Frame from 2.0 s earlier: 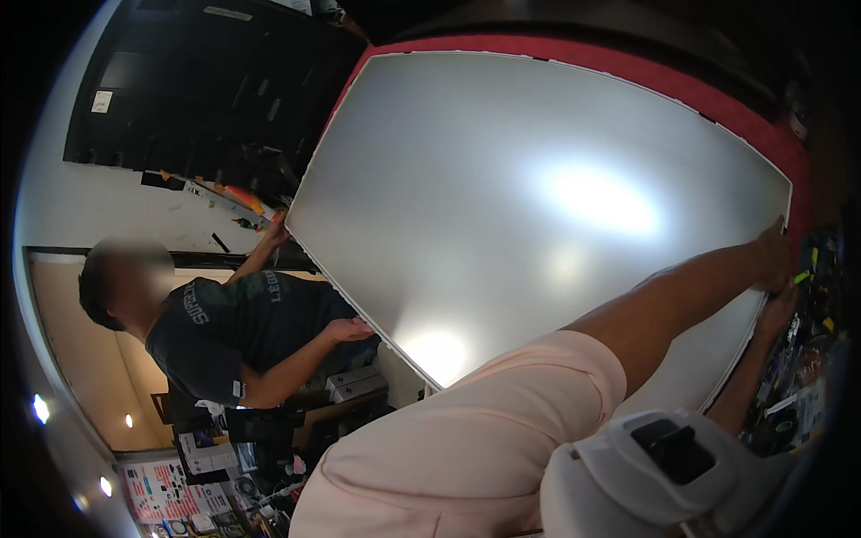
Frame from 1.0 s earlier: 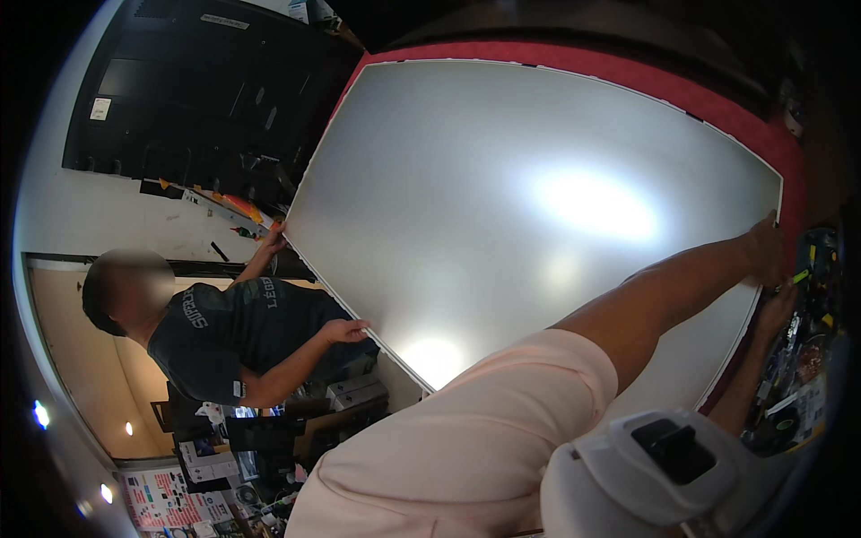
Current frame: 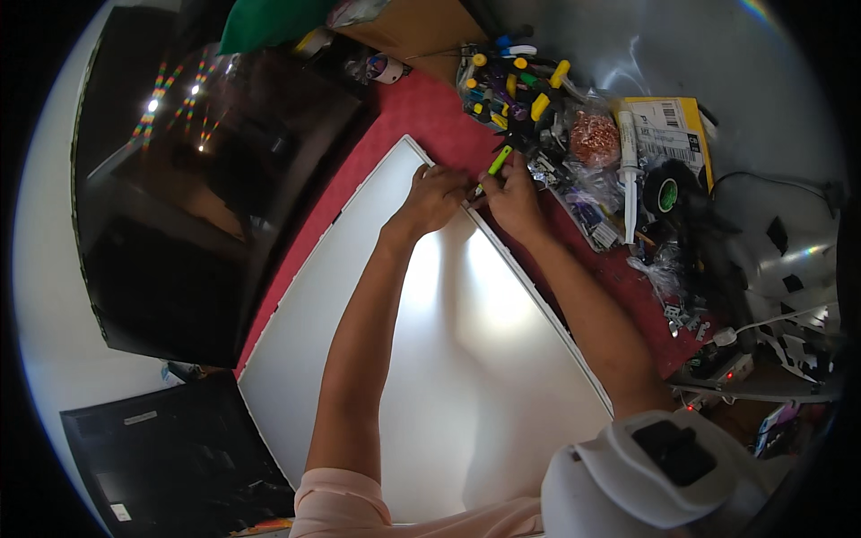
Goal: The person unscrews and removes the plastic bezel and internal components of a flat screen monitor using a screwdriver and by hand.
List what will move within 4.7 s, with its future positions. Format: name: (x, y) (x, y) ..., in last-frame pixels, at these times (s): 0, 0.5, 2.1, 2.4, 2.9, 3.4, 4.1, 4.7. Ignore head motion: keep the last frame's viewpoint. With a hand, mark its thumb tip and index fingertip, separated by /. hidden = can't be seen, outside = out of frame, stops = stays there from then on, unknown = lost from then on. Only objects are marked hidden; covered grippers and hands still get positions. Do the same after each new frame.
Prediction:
left hand: (458, 194)/(463, 195) (454, 194)/(460, 199) (466, 185)/(468, 184) (471, 183)/(472, 182) (476, 180)/(476, 183) (474, 184)/(476, 186) (472, 182)/(474, 183) (481, 184)/(475, 187)
right hand: (484, 173)/(499, 149) (490, 155)/(492, 152) (470, 164)/(477, 175) (479, 156)/(481, 173) (485, 160)/(488, 177) (481, 163)/(484, 180) stops

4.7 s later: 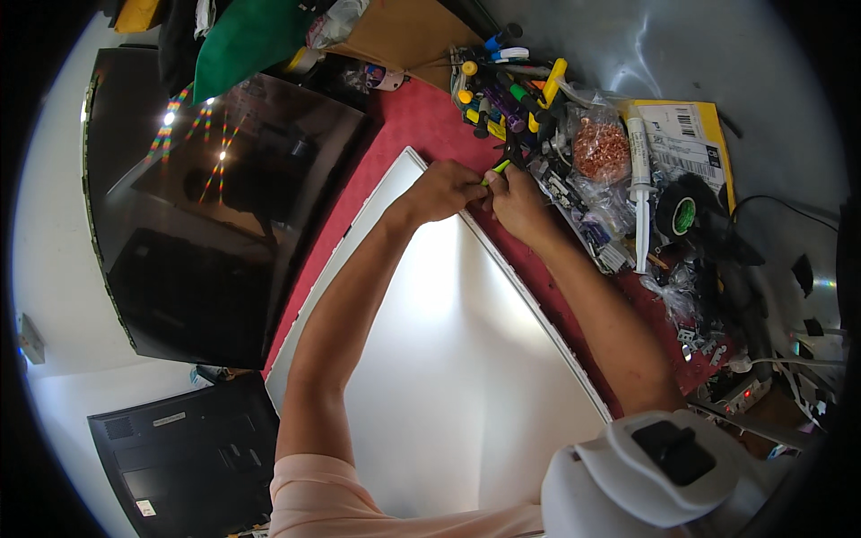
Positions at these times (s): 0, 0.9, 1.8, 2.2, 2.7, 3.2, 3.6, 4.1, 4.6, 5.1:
large white diffuser sheet: (420, 360) (420, 360) (420, 360) (420, 360) (412, 352) (407, 354) stops
left hand: (488, 194)/(482, 197) (484, 196)/(477, 196) (486, 197)/(483, 194) (397, 166)/(395, 149) (400, 166)/(406, 152) (399, 155)/(403, 149) (409, 150)/(403, 151) (390, 168)/(389, 159) (390, 154)/(401, 146) (394, 150)/(397, 154)
right hand: (484, 174)/(487, 184) (489, 172)/(501, 186) (493, 173)/(501, 187) (493, 176)/(503, 189) (490, 178)/(504, 181) (488, 178)/(501, 183) stops

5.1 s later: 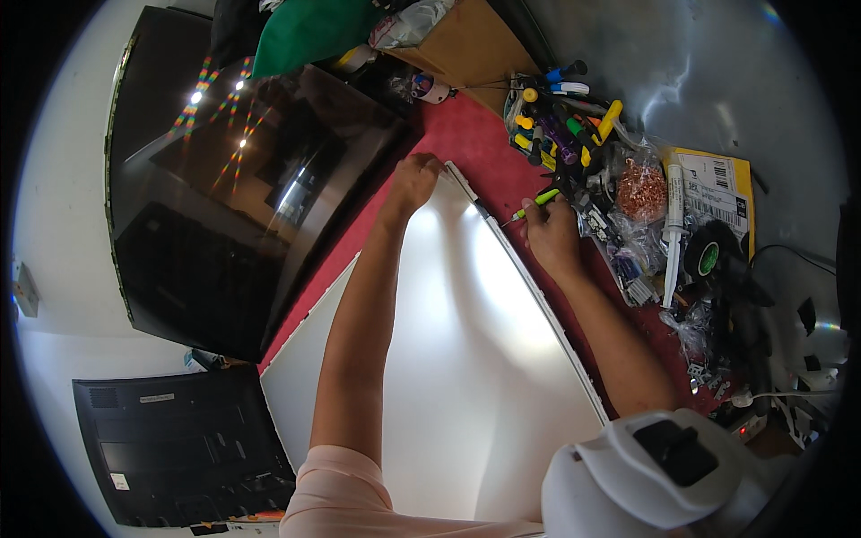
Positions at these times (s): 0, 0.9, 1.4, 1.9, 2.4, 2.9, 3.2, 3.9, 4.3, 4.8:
left hand: (436, 162)/(436, 166) (434, 172)/(440, 161) (433, 177)/(446, 174) (435, 181)/(451, 174) (445, 188)/(460, 183) (440, 187)/(457, 184) (447, 186)/(453, 181) (445, 164)/(441, 166) stops

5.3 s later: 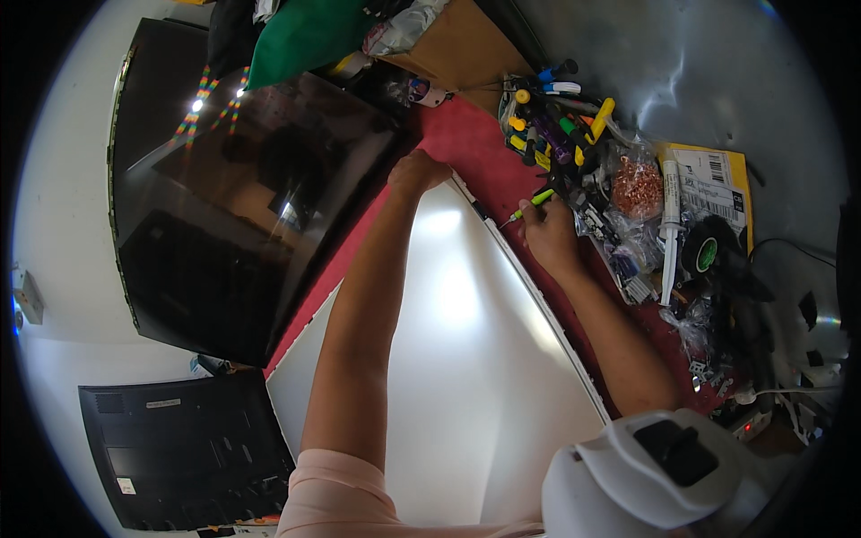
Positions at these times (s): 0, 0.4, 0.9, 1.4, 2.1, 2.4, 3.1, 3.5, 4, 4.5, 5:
left hand: (445, 171)/(424, 164) (440, 172)/(423, 166) (449, 176)/(432, 171) (451, 183)/(436, 174) (451, 184)/(436, 175) (450, 181)/(442, 176) (435, 204)/(435, 199) (436, 205)/(434, 198) (494, 194)/(492, 190) (514, 218)/(510, 214) (510, 222)/(506, 216)

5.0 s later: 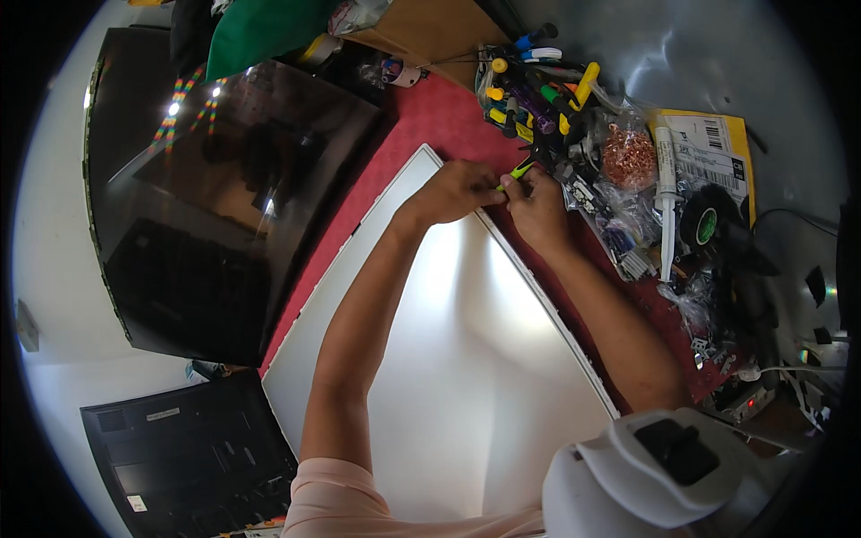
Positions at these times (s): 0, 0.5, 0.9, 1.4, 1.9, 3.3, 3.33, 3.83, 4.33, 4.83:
green-handled screwdriver: (517, 175) (527, 175) (525, 174) (526, 173) (522, 174) (519, 181) (521, 182) (532, 183) (537, 194) (585, 205)
yellow-handled pliers: (553, 129) (553, 129) (553, 129) (553, 129) (553, 129) (553, 129) (553, 129) (553, 129) (553, 129) (572, 159)
left hand: (499, 198)/(495, 192) (502, 199)/(502, 196) (500, 194)/(499, 193) (499, 201)/(496, 198) (496, 197)/(495, 197) (485, 192)/(478, 186) (485, 188)/(480, 184) (500, 180)/(503, 178) (497, 177)/(503, 163) (540, 141)/(543, 126)
right hand: (504, 179)/(509, 185) (504, 178)/(514, 185) (504, 181)/(514, 179) (505, 180)/(516, 180) (505, 182)/(510, 189) (503, 186)/(515, 181) (505, 186)/(516, 182) (520, 175)/(527, 172) (529, 179)/(530, 179) (578, 180)/(579, 190)

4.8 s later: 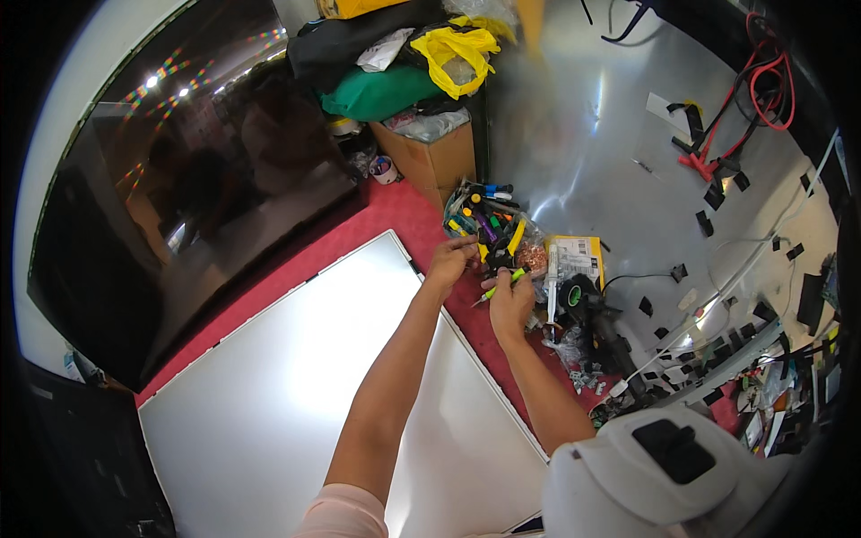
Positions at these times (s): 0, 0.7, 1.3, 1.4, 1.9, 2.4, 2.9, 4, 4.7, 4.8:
green-handled screwdriver: (502, 284) (557, 189) (605, 393) (594, 409) (543, 393) (545, 372) (374, 452) outside outside outside
yellow-handled pliers: (500, 256) (539, 181) (499, 194) (499, 194) (499, 194) hidden hidden hidden hidden hidden
left hand: (474, 247)/(475, 238) (484, 249)/(483, 241) (485, 325)/(481, 319) (490, 335)/(485, 327) (526, 352)/(526, 344) (476, 383)/(475, 370) outside outside outside outside
right hand: (501, 268)/(499, 276) (549, 190)/(558, 192) (591, 384)/(585, 377) (580, 401)/(577, 398) (535, 390)/(543, 391) (541, 377)/(546, 372) (348, 446)/(348, 438) outside outside outside

